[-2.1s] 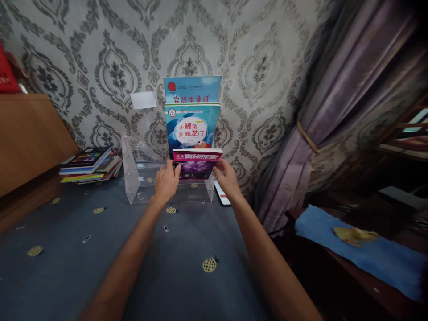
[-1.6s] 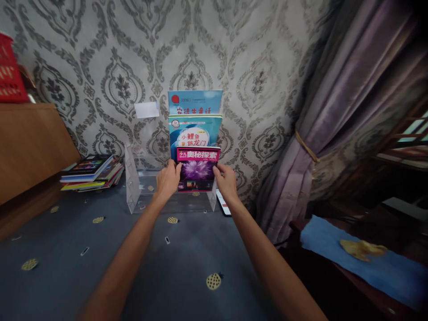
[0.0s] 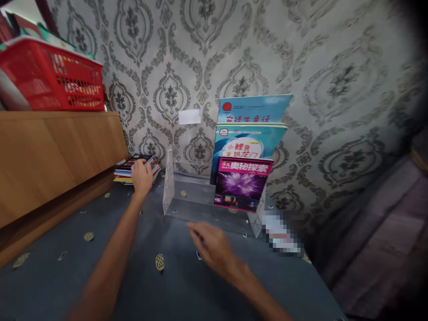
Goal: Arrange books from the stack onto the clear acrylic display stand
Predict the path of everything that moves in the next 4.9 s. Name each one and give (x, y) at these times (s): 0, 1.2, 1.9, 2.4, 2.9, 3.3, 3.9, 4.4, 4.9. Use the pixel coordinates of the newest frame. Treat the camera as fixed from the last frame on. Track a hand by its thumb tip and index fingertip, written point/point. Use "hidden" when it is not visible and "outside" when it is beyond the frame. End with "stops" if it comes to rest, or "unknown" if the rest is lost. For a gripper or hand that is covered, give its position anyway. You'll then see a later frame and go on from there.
black book with colorful thumbnails and barcode: (137, 163) (131, 169) (131, 190) (132, 209) (134, 212) (135, 214) (143, 230) (161, 247) (179, 260)
left hand: (148, 165)/(146, 162) (137, 182)/(139, 178) (130, 203)/(139, 188) (134, 224)/(140, 210) unknown
right hand: (195, 232)/(185, 227) (187, 258)/(180, 257) (187, 258)/(180, 257) (187, 258)/(180, 256) (187, 258)/(179, 257) (187, 257)/(179, 256) (189, 254)/(182, 251) (191, 251)/(184, 246) (201, 258)/(194, 253)

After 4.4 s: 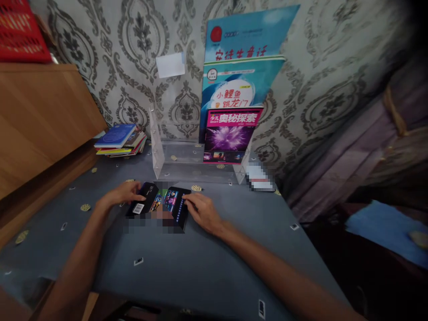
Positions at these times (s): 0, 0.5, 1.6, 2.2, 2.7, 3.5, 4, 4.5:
black book with colorful thumbnails and barcode: (159, 204) (177, 211) (229, 228) stops
left hand: (146, 198)/(139, 192) (163, 204)/(161, 189) (202, 209)/(203, 197) (205, 207)/(198, 202) (206, 209)/(207, 205) (200, 207)/(205, 201) (200, 206)/(205, 202) (201, 205)/(203, 204)
right hand: (187, 202)/(180, 199) (196, 205)/(190, 203) (213, 215)/(210, 211) (214, 216)/(209, 209) (215, 213)/(206, 205) (206, 209)/(195, 203) (215, 212)/(205, 204) (220, 203)/(215, 205)

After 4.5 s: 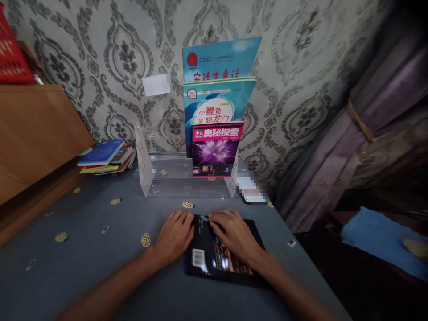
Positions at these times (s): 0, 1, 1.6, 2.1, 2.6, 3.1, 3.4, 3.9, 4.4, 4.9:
black book with colorful thumbnails and barcode: (224, 247) (225, 247) (228, 258) (211, 260) stops
left hand: (190, 225)/(193, 223) (197, 242)/(195, 219) (188, 246)/(198, 224) (182, 225)/(198, 217) (185, 226)/(198, 217) (183, 224)/(196, 218) (183, 224)/(196, 217) (203, 226)/(217, 225) (217, 227)/(230, 232) (217, 228)/(233, 227)
right hand: (211, 220)/(205, 223) (227, 214)/(223, 217) (230, 216)/(239, 230) (224, 223)/(238, 238) (189, 235)/(184, 210) (206, 234)/(200, 209) (230, 222)/(221, 214) (236, 216)/(228, 214) stops

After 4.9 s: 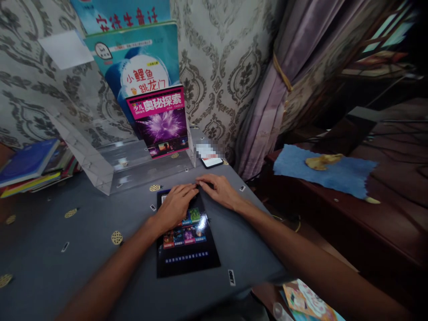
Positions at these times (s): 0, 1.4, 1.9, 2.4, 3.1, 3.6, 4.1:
black book with colorful thumbnails and barcode: (185, 228) (185, 230) (185, 230) (185, 228) (185, 218) (183, 211) (183, 211)
left hand: (186, 199)/(199, 193) (191, 202)/(203, 199) (215, 250)/(206, 203) (215, 274)/(210, 212) (216, 254)/(210, 210) (213, 243)/(210, 211) (209, 243)/(212, 219)

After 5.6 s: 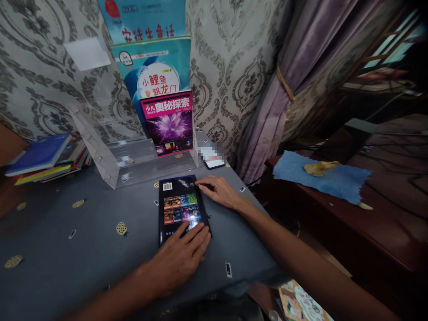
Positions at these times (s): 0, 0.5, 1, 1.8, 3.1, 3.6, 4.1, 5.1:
left hand: (203, 257)/(212, 238) (163, 222)/(171, 217) (163, 233)/(173, 213) (166, 211)/(169, 199) (188, 185)/(192, 179) (188, 186)/(194, 181) (185, 181)/(192, 179) (185, 180)/(191, 177)
right hand: (199, 186)/(193, 185) (183, 208)/(178, 207) (170, 245)/(162, 240) (208, 242)/(196, 237) (195, 178)/(194, 180) (201, 182)/(196, 179) (203, 179)/(198, 179) (203, 178)/(196, 177)

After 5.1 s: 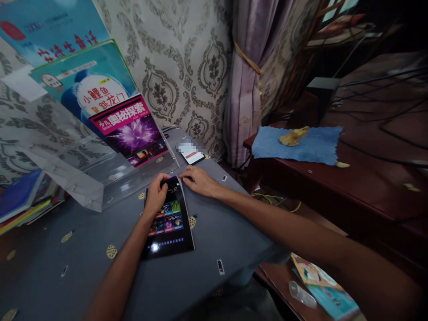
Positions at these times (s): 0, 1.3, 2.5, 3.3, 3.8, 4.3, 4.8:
black book with colorful thumbnails and barcode: (167, 218) (167, 219) (153, 221) stops
left hand: (166, 185)/(171, 181) (182, 190)/(176, 184) (177, 194)/(175, 192) (175, 191)/(176, 195) (174, 191)/(176, 194) (176, 193)/(176, 194) (178, 194)/(176, 194)
right hand: (184, 178)/(177, 179) (184, 180)/(181, 185) (183, 179)/(181, 182) (183, 180)/(179, 182) (183, 180)/(179, 183) (182, 181)/(177, 184) (181, 192)/(182, 193)

